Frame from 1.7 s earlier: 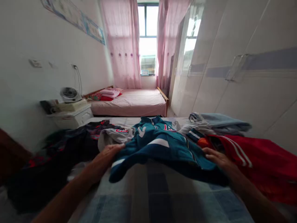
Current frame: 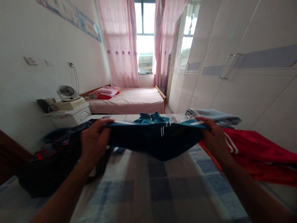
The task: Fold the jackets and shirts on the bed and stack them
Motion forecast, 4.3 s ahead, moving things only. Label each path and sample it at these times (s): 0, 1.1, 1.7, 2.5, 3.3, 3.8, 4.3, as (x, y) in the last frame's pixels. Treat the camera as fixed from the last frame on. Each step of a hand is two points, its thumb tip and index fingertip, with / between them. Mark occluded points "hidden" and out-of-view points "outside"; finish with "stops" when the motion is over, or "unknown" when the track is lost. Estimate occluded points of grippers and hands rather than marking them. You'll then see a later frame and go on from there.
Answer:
teal varsity jacket with grey sleeves: (157, 135) (156, 150) (154, 142) (154, 141) (155, 145) stops
left hand: (112, 132)/(115, 126) (113, 136)/(110, 131) (88, 111)/(89, 108) (125, 118)/(123, 121) (121, 152)/(121, 150) (117, 151)/(118, 152) (120, 160)/(122, 161)
right hand: (199, 128)/(195, 121) (198, 140)/(194, 136) (184, 124)/(183, 127) (180, 116)/(181, 117) (188, 145)/(187, 142) (189, 150)/(188, 155) (193, 159)/(188, 155)

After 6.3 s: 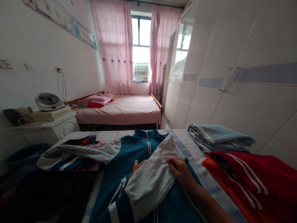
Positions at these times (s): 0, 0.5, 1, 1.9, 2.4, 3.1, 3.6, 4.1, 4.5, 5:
teal varsity jacket with grey sleeves: (151, 177) (150, 175) (151, 180) (153, 181) (151, 178) (148, 179) (148, 179) (147, 179) (148, 180) (148, 183)
right hand: (170, 163)/(167, 164) (172, 164)/(167, 165) (171, 164)/(167, 164) (186, 152)/(184, 154) (173, 141)/(170, 139) (165, 162)/(164, 153) (168, 163)/(166, 154) (167, 162)/(165, 154) (168, 162)/(165, 154) (162, 172)/(157, 157)

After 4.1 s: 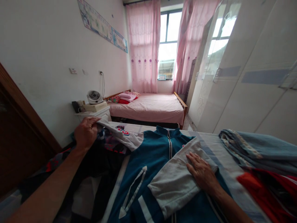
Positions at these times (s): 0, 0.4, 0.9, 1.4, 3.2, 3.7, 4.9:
teal varsity jacket with grey sleeves: (166, 173) (167, 175) (167, 177) (168, 180) stops
left hand: (97, 124)/(101, 121) (143, 183)/(156, 181) (145, 184)/(152, 185) (158, 167)/(163, 165) (141, 153)/(143, 151) (151, 178)/(158, 170) (134, 153)/(137, 147)
right hand: (189, 164)/(187, 155) (189, 164)/(187, 156) (182, 172)/(177, 156) (182, 119)/(180, 115) (216, 218)/(204, 208) (214, 201)/(211, 193) (181, 191)/(175, 177)

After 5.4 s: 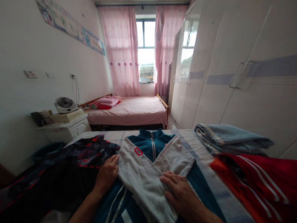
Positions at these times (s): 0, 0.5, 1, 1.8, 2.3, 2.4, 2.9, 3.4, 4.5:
teal varsity jacket with grey sleeves: (154, 177) (153, 174) (153, 174) (154, 174) (154, 173) (154, 174) (157, 200) outside outside
left hand: (115, 165)/(120, 157) (115, 164)/(119, 156) (116, 164)/(120, 156) (131, 144)/(134, 136) (134, 140)/(133, 137) (134, 141)/(133, 138) (109, 168)/(108, 167) outside (118, 174)/(121, 169)

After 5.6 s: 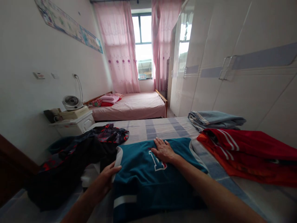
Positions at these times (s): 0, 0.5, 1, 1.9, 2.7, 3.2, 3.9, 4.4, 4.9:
teal varsity jacket with grey sleeves: (159, 173) (169, 171) (188, 171) (186, 167) (186, 168) (172, 156) (171, 155) (172, 155) (168, 156)
left hand: (125, 168)/(126, 161) (147, 151)/(144, 137) (208, 150)/(208, 148) (190, 184)/(199, 178) (167, 136)/(165, 137) (150, 160)/(147, 164) (148, 146)/(149, 147) (158, 150)/(160, 146) (167, 161)/(167, 152)
right hand: (152, 150)/(155, 141) (161, 175)/(158, 159) (210, 153)/(198, 151) (179, 149)/(178, 141) (202, 169)/(193, 160) (183, 141)/(179, 136) (198, 150)/(199, 153) (175, 147)/(169, 142) (156, 134)/(155, 133)

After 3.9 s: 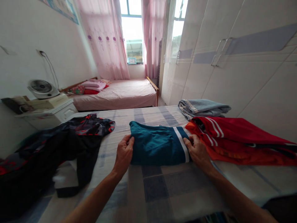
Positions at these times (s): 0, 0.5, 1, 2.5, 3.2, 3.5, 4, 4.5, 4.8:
teal varsity jacket with grey sleeves: (159, 145) (159, 145) (156, 146) (160, 147) (233, 125) (233, 125) (238, 117) (235, 125) (245, 125)
left hand: (134, 138)/(135, 138) (145, 141)/(147, 136) (155, 151)/(155, 142) (152, 154)/(159, 147) (150, 154)/(157, 150) (149, 154)/(155, 150) stops
right hand: (185, 139)/(186, 141) (162, 138)/(157, 132) (143, 124)/(143, 122) (165, 129)/(160, 127) (246, 125)/(241, 125) (242, 126)/(240, 126) (240, 120)/(236, 119) (251, 131)/(262, 129) (216, 122)/(217, 113)

